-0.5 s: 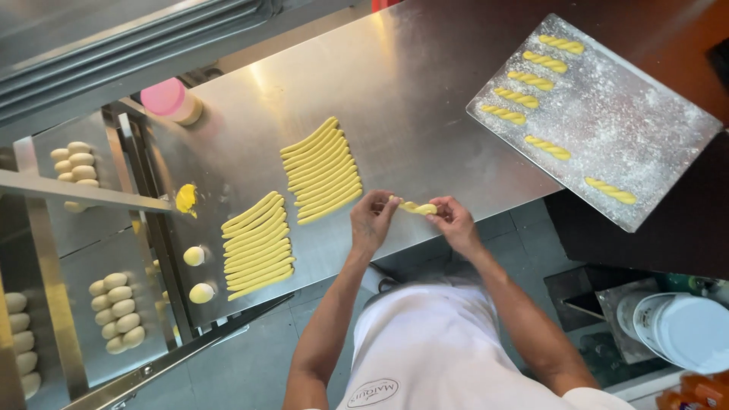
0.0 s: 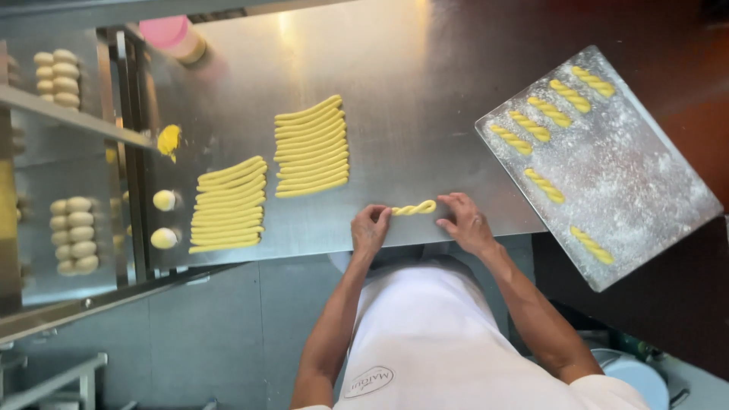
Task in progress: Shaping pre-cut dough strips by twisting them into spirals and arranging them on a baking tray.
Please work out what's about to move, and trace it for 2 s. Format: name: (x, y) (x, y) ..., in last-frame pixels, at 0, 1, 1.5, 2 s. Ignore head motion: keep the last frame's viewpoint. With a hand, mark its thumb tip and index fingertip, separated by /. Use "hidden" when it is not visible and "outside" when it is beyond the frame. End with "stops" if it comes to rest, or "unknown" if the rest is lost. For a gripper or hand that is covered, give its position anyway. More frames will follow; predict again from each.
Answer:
left hand: (390, 210)/(387, 209) (382, 200)/(384, 205) (388, 195)/(379, 203) (373, 209)/(374, 201)
right hand: (441, 220)/(440, 198) (433, 219)/(430, 202) (455, 222)/(454, 217) (453, 217)/(453, 215)

